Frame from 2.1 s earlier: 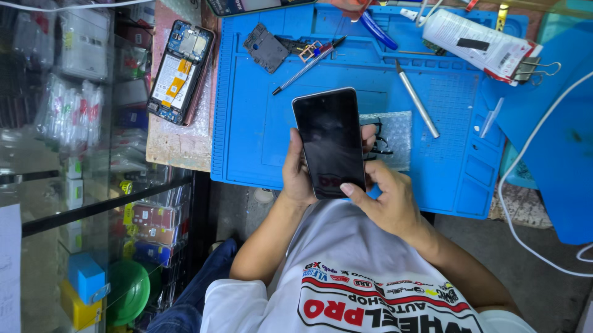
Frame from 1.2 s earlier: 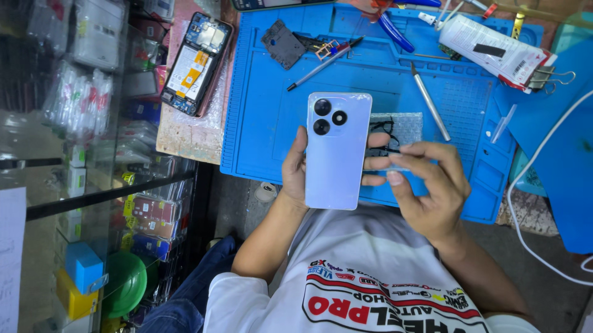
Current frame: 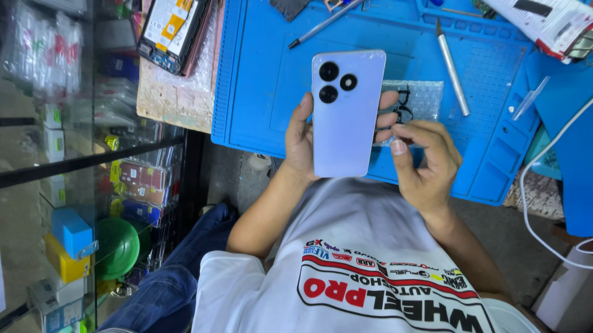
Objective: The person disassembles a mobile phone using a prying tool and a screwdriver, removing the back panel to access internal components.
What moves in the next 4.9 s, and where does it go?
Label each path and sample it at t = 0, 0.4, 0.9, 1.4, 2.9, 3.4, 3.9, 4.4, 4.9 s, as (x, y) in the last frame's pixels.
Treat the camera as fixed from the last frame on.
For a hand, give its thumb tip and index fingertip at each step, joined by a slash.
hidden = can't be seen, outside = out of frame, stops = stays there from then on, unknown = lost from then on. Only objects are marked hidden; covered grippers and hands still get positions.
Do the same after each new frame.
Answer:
lavender smartphone: (346, 114) (348, 119) (356, 117) (369, 132) (409, 144) stops
left hand: (304, 93)/(376, 89) (307, 97)/(378, 88) (311, 101)/(380, 84) (379, 139)/(379, 123) (382, 82)/(402, 65) (263, 49)/(258, 33) (259, 54)/(250, 42) (246, 67)/(234, 58) (255, 80)/(244, 71)
right hand: (395, 138)/(402, 128) (395, 142)/(401, 130) (411, 148)/(430, 131) (491, 145)/(512, 131) (430, 203)/(450, 195) outside outside outside outside

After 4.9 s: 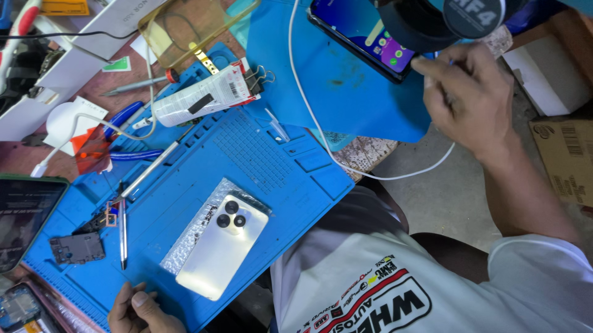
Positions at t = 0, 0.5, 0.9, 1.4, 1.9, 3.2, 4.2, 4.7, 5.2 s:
lavender smartphone: (222, 247) (222, 247) (222, 247) (222, 247) (222, 247) (222, 247) (218, 249) (187, 263) (179, 271)
gray prying tool with brass tip: (135, 86) (135, 86) (135, 86) (134, 89) (126, 83) hidden (209, 209) (264, 179) (229, 186)
left hand: (136, 292)/(128, 291) (128, 202)/(114, 183) (118, 92)/(113, 90) (105, 118)/(103, 106) (131, 129)/(134, 114) unknown
right hand: (432, 81)/(423, 67) (291, 255)/(273, 258) (283, 249)/(268, 249) (285, 245)/(266, 245) (279, 252)/(261, 251) (272, 241)/(257, 236) (221, 222)/(210, 211) (245, 191)/(238, 177) (214, 214)/(199, 210)

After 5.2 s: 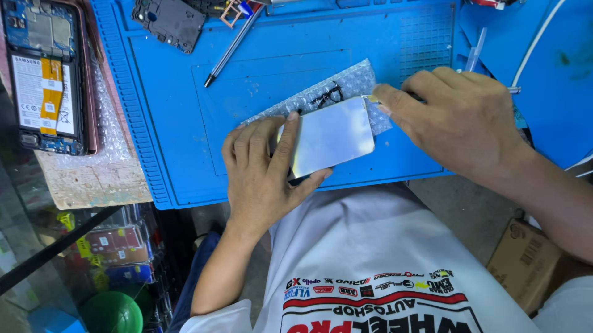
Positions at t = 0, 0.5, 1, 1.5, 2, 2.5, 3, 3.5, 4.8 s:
lavender smartphone: (308, 144) (327, 135) (340, 135) (332, 137) (328, 144) (328, 145) (330, 152) (327, 150) (324, 153)
gray prying tool with brass tip: (443, 94) (463, 76) (438, 89) (441, 87) (461, 99) stops
left hand: (328, 171)/(292, 117) (338, 167)/(306, 108) (337, 170)/(306, 112) (332, 172)/(296, 111) (320, 173)/(297, 113) (318, 176)/(299, 111) (320, 180)/(300, 117) (317, 178)/(300, 114) (319, 183)/(294, 119)
right hand: (389, 110)/(383, 94) (408, 100)/(395, 83) (406, 110)/(411, 90) (412, 107)/(414, 84) (421, 129)/(461, 93) (411, 139)/(438, 108) (432, 166)/(452, 148) (428, 162)/(448, 146) (417, 161)/(433, 144)

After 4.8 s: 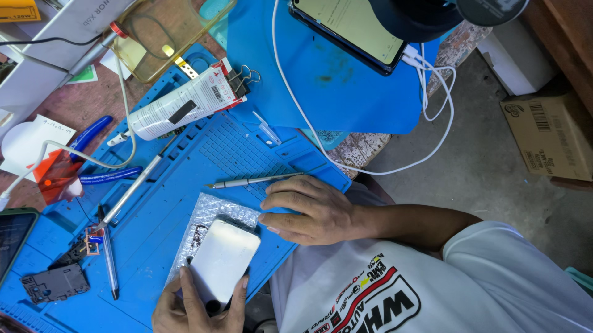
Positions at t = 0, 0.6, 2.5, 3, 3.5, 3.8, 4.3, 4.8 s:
lavender smartphone: (220, 268) (226, 260) (230, 252) (218, 265) (207, 271) (212, 265) (211, 267) (207, 267)
gray prying tool with brass tip: (255, 180) (255, 180) (255, 180) (246, 179) (250, 200) (230, 198) (227, 196) (230, 221)
left hand: (244, 281)/(183, 263) (254, 273)/(192, 265) (258, 266)/(196, 259) (248, 270)/(184, 266) (240, 278)/(179, 273) (242, 275)/(184, 267) stops
right hand: (273, 230)/(265, 219) (367, 68)/(366, 46) unknown

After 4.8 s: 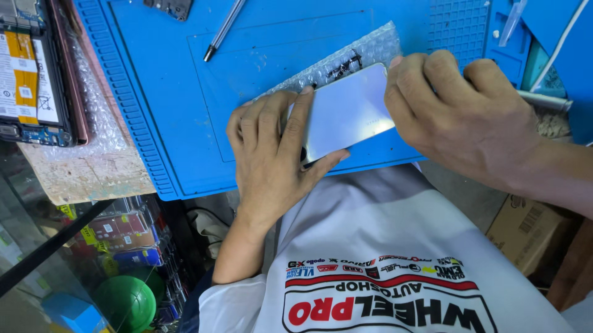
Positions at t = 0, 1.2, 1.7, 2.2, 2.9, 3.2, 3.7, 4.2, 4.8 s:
lavender smartphone: (329, 118) (329, 124) (329, 126) (323, 116) (320, 135) (319, 144) (318, 152) (306, 123) (306, 118)
gray prying tool with brass tip: (482, 85) (440, 39) (425, 40) (423, 42) (459, 52) (448, 62) (430, 74) (470, 51) (447, 52)
left hand: (350, 155)/(305, 92) (347, 159)/(304, 96) (348, 163)/(308, 99) (334, 159)/(321, 79) (341, 173)/(320, 89) (334, 182)/(325, 106) (332, 192)/(328, 116) (336, 161)/(294, 84) (337, 154)/(292, 79)
right hand: (409, 69)/(415, 62) (430, 66)/(420, 65) (413, 70)/(401, 59) (410, 89)/(396, 82) (395, 129)/(413, 99) (390, 133)/(411, 107) (382, 153)/(412, 126) (372, 171)/(416, 98) (360, 158)/(411, 97)

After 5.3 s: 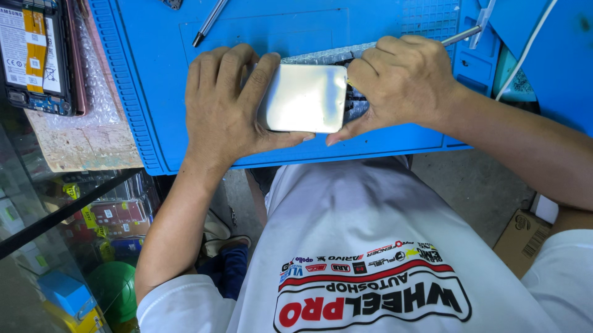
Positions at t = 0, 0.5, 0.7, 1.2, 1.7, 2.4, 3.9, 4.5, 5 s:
lavender smartphone: (284, 97) (286, 97) (286, 96) (285, 95) (285, 94) (284, 93) (376, 40) (371, 40) (360, 44)
gray prying tool with brass tip: (415, 54) (414, 59) (413, 60) (413, 62) (412, 66) (411, 70) (494, 56) (565, 40) (553, 37)
bubble wrap pouch with black writing: (334, 83) (334, 83) (334, 83) (334, 83) (334, 83) (334, 83) (307, 81) (266, 67) (266, 67)
left hand: (310, 134)/(271, 60) (309, 132)/(269, 62) (310, 132)/(268, 61) (308, 132)/(268, 61) (307, 132)/(267, 60) (307, 130)/(267, 60) (320, 128)/(266, 43) (352, 85)/(382, 51) (376, 67)/(425, 42)
right hand: (334, 141)/(380, 87) (334, 140)/(379, 91) (334, 141)/(378, 92) (333, 138)/(377, 94) (333, 134)/(377, 96) (333, 131)/(377, 104) (429, 64)/(449, 28) (401, 61)/(410, 17) (456, 70)/(454, 27)

